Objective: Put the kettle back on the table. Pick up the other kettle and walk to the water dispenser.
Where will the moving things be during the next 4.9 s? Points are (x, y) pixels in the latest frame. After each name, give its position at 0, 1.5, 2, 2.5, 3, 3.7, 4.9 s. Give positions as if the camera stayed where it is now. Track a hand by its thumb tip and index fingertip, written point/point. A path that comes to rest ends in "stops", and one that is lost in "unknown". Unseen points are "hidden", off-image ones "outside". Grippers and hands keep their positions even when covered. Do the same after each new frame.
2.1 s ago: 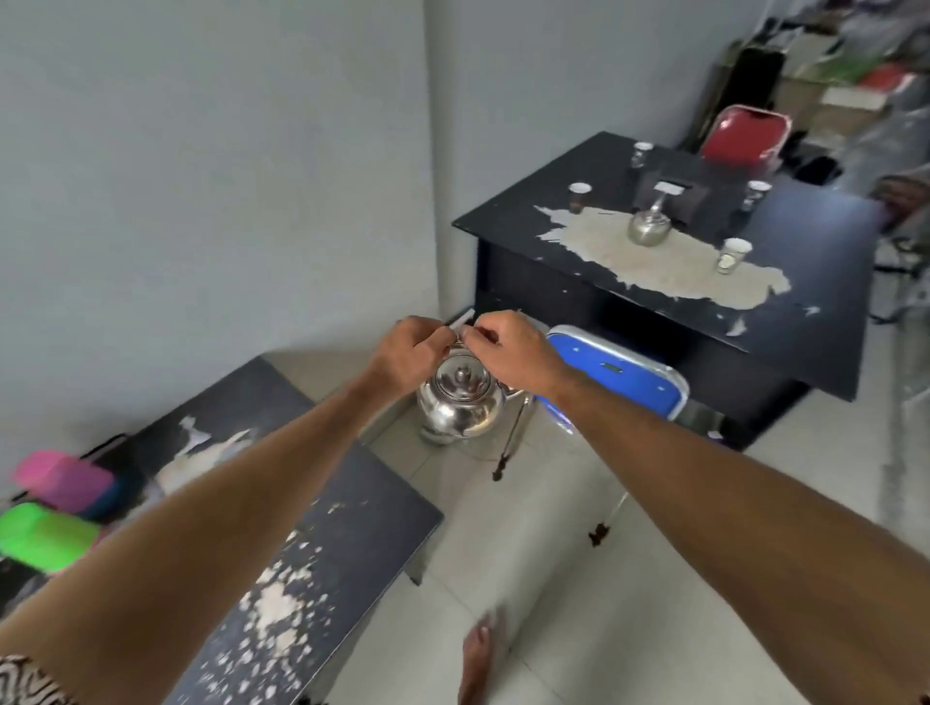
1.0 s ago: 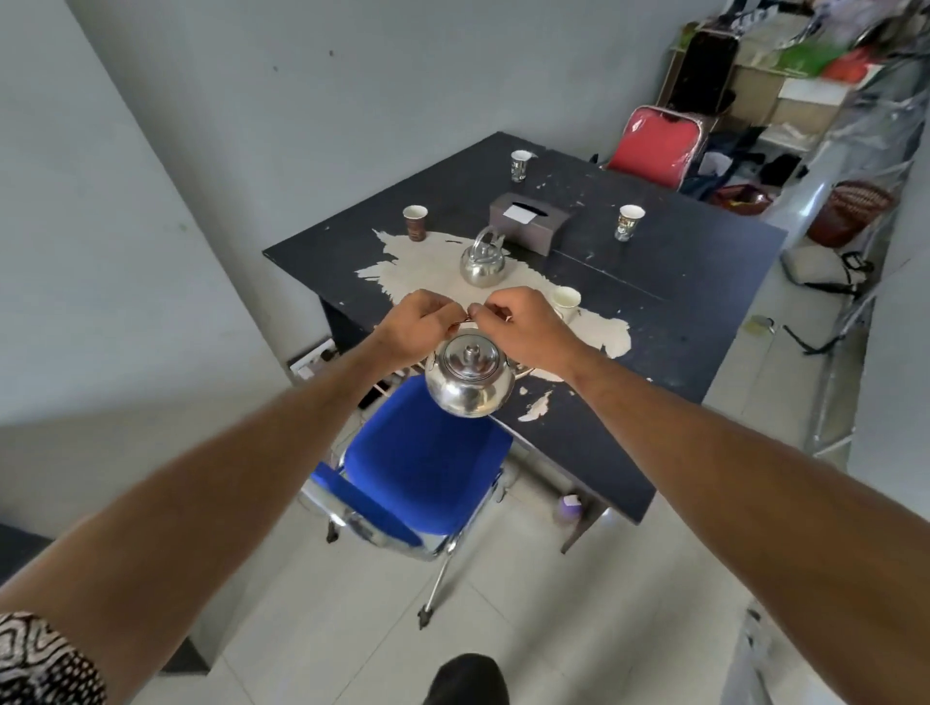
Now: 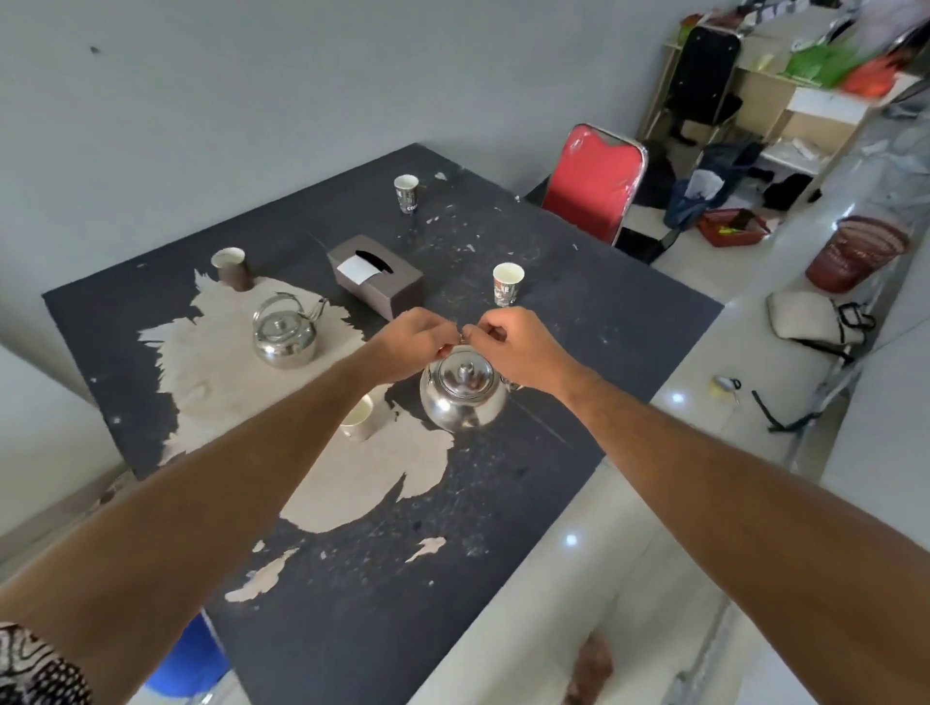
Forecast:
larger steel kettle: (464, 391) (579, 219) (559, 201) (508, 211) (480, 226) stops
left hand: (455, 334)/(438, 357) (579, 188)/(585, 198) (553, 165)/(550, 160) (502, 179)/(502, 180) (476, 194)/(476, 195) (479, 191)/(469, 186) (356, 268)/(341, 256)
right hand: (467, 329)/(488, 353) (586, 175)/(591, 183) (561, 161)/(564, 169) (512, 177)/(510, 175) (484, 194)/(479, 193) (488, 187)/(474, 180) (369, 258)/(356, 249)

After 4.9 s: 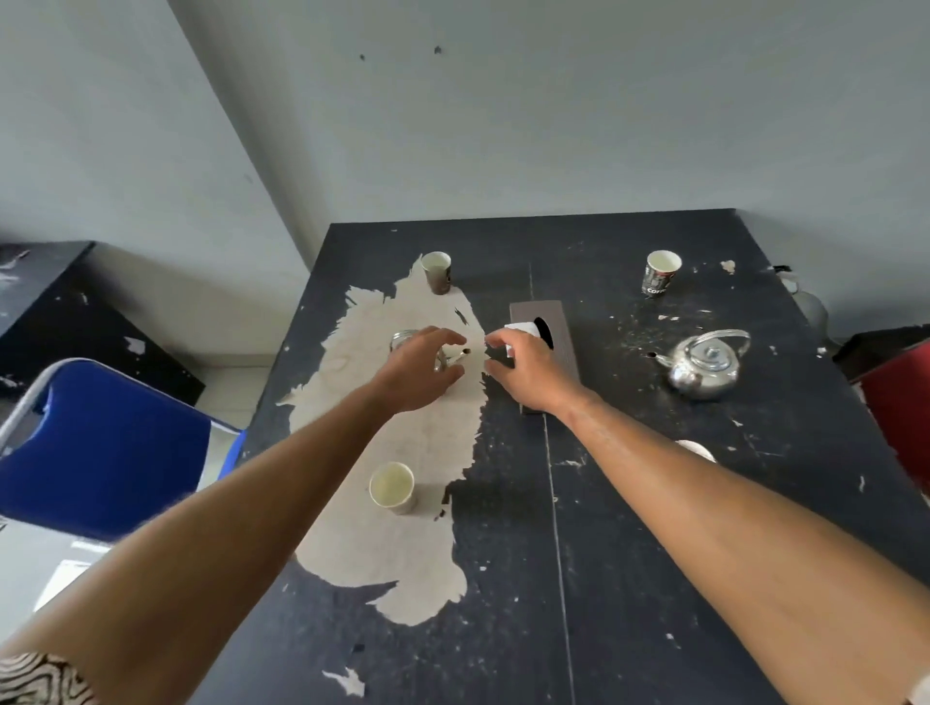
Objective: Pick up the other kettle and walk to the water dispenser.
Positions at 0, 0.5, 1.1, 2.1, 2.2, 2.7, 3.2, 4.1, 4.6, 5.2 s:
smaller steel kettle: (411, 346) (411, 346) (417, 367) (372, 402) (349, 419) (113, 525) outside outside outside outside
round steel kettle lid: (419, 354) (419, 354) (416, 354) (363, 386) (337, 404) (78, 516) outside outside outside outside
left hand: (463, 366)/(463, 342) (404, 341)/(412, 325) (398, 338)/(403, 342) (356, 349)/(350, 365) (328, 365)/(319, 384) (51, 471)/(48, 490) outside outside outside outside
right hand: (485, 362)/(486, 340) (437, 344)/(441, 327) (428, 342)/(426, 339) (355, 355)/(371, 351) (322, 372)/(345, 367) (31, 489)/(81, 470) outside outside outside outside

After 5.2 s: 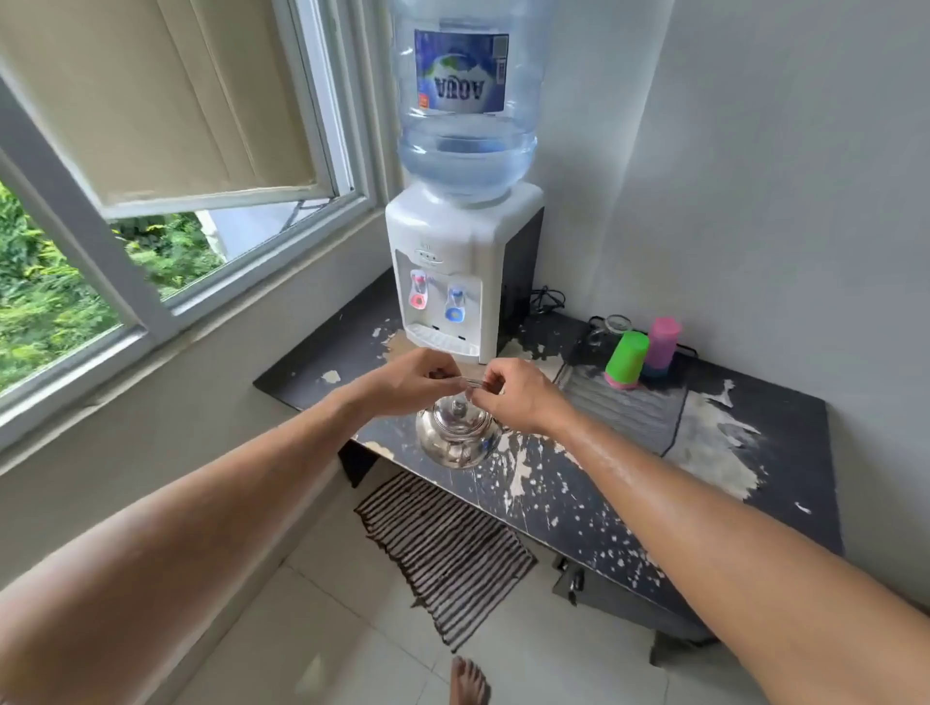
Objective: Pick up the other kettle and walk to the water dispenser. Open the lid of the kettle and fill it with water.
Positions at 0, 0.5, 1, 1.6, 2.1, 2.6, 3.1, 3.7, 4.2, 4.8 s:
smaller steel kettle: (458, 430) (422, 354) (403, 349) (416, 361) (423, 368) (420, 373) (420, 371) (428, 374) stops
round steel kettle lid: (458, 413) (425, 347) (409, 346) (423, 362) (423, 362) (423, 364) (424, 358) (446, 342) (471, 371) hidden
left hand: (466, 382)/(454, 392) (414, 333)/(413, 329) (402, 332)/(402, 334) (420, 348)/(415, 358) (410, 386)/(426, 353) (416, 384)/(429, 354) (421, 380)/(436, 351) (420, 382)/(437, 352) (426, 381)/(440, 355) (422, 367)/(427, 351)
right hand: (468, 393)/(485, 397) (435, 335)/(446, 336) (417, 343)/(424, 343) (425, 354)/(433, 365) (416, 388)/(429, 385) (415, 374)/(440, 355) (428, 356)/(442, 363) (455, 344)/(462, 356) (485, 381)/(482, 387) (452, 368)/(462, 375)

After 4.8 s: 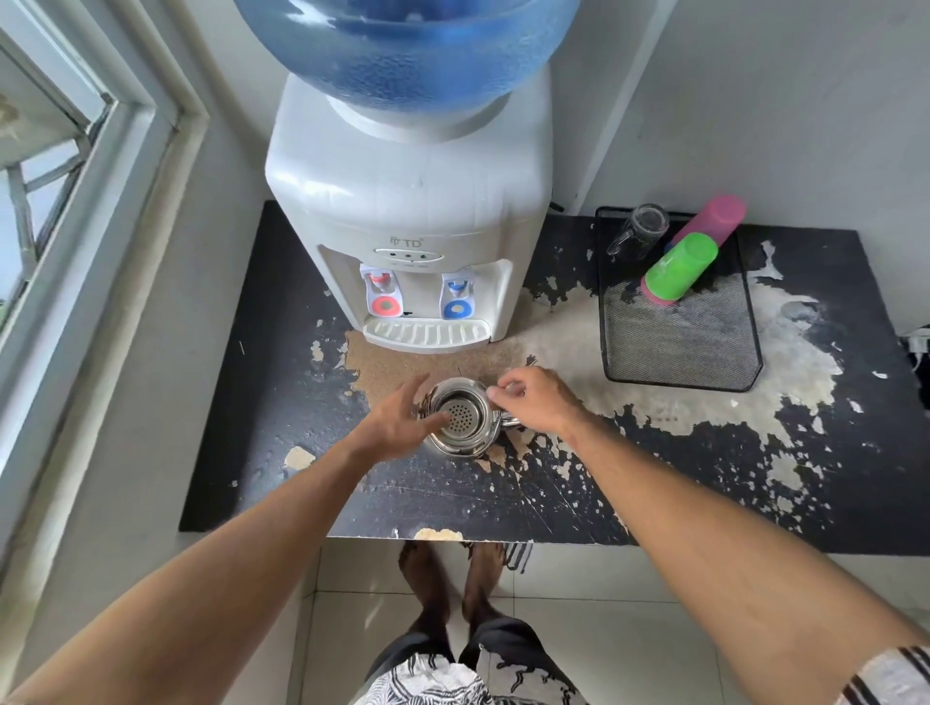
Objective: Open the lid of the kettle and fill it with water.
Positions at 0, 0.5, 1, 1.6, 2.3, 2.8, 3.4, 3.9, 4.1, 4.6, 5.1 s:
smaller steel kettle: (461, 417) (460, 413) (456, 366) (457, 348) (453, 346) (450, 349) (458, 348) stops
left hand: (452, 414)/(430, 370) (444, 414)/(435, 411) (435, 346)/(445, 368) (435, 323)/(443, 341) (432, 317)/(438, 331) (427, 326)/(432, 336) (434, 322)/(440, 336) stops
right hand: (490, 392)/(498, 387) (478, 400)/(487, 397) (475, 335)/(485, 348) (490, 301)/(496, 328) (472, 294)/(474, 301) (469, 303)/(466, 313) (469, 303)/(489, 318) (461, 291)/(526, 305) (461, 287)/(520, 307) (463, 283)/(509, 304) (462, 282)/(510, 303)

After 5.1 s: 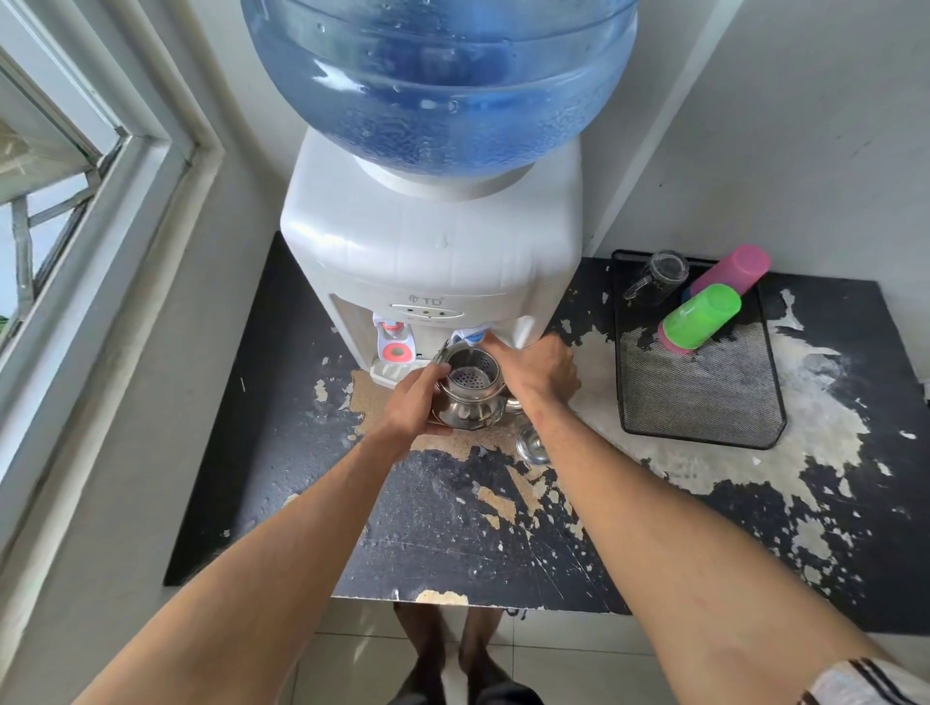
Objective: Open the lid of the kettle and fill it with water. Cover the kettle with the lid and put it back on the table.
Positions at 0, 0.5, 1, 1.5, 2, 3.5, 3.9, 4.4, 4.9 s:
smaller steel kettle: (469, 392) (471, 391) (469, 391) (470, 391) (471, 390) (468, 394) (470, 393) (469, 406) (464, 443)
left hand: (443, 366)/(450, 380) (442, 367)/(450, 383) (445, 364)/(450, 383) (442, 361)/(450, 381) (443, 361)/(449, 383) (451, 371)/(452, 382) (451, 371)/(453, 382) (445, 397)/(452, 401) (442, 437)/(449, 430)
right hand: (477, 330)/(526, 352) (476, 330)/(530, 358) (474, 332)/(530, 353) (476, 332)/(526, 356) (476, 332)/(525, 353) (477, 332)/(526, 349) (476, 335)/(528, 346) (525, 345)/(533, 381) (535, 443)/(538, 436)

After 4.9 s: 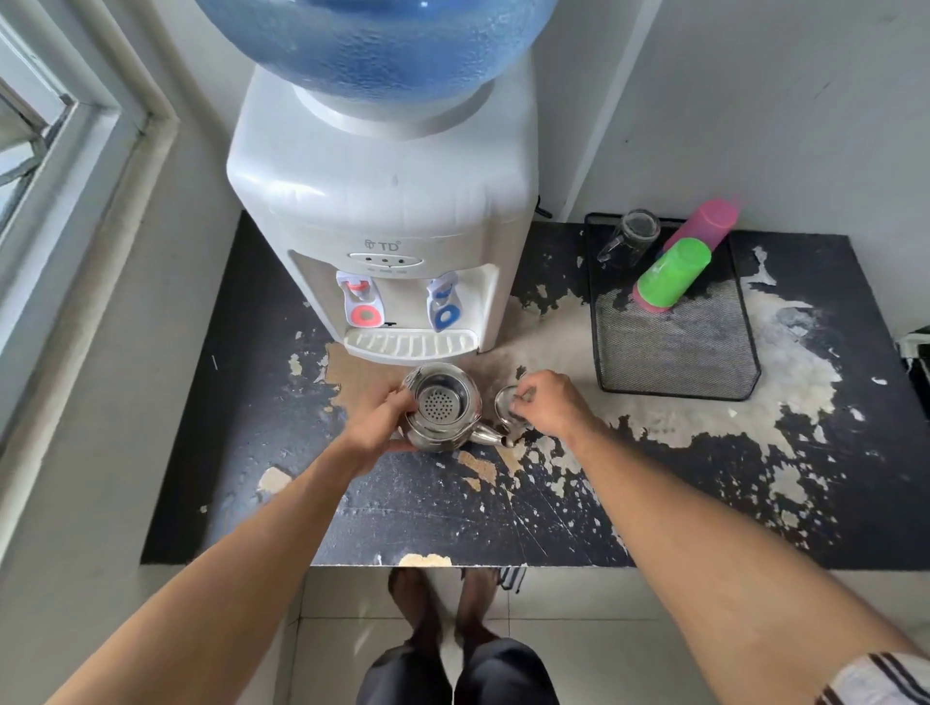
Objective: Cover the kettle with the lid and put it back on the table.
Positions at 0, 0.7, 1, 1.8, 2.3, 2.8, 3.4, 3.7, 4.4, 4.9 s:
smaller steel kettle: (440, 407) (447, 408) (439, 409) (440, 409) (440, 408) (443, 413) (445, 411) (443, 417) (559, 435) outside
round steel kettle lid: (511, 406) (469, 368) (444, 395) (440, 393) (443, 394) (445, 396) (447, 398) (445, 402) (567, 415) outside
left hand: (417, 401)/(425, 396) (419, 407)/(427, 397) (413, 399)/(426, 389) (433, 409)/(415, 389) (423, 393)/(415, 415) (433, 404)/(437, 379) (439, 420)/(436, 379) (447, 392)/(448, 380) (584, 367)/(563, 388) outside
right hand: (513, 405)/(516, 398) (477, 377)/(473, 373) (447, 406)/(439, 394) (447, 407)/(441, 393) (432, 460)/(443, 390) (461, 404)/(458, 383) (460, 421)/(471, 390) (456, 405)/(463, 398) (579, 394)/(595, 401) outside

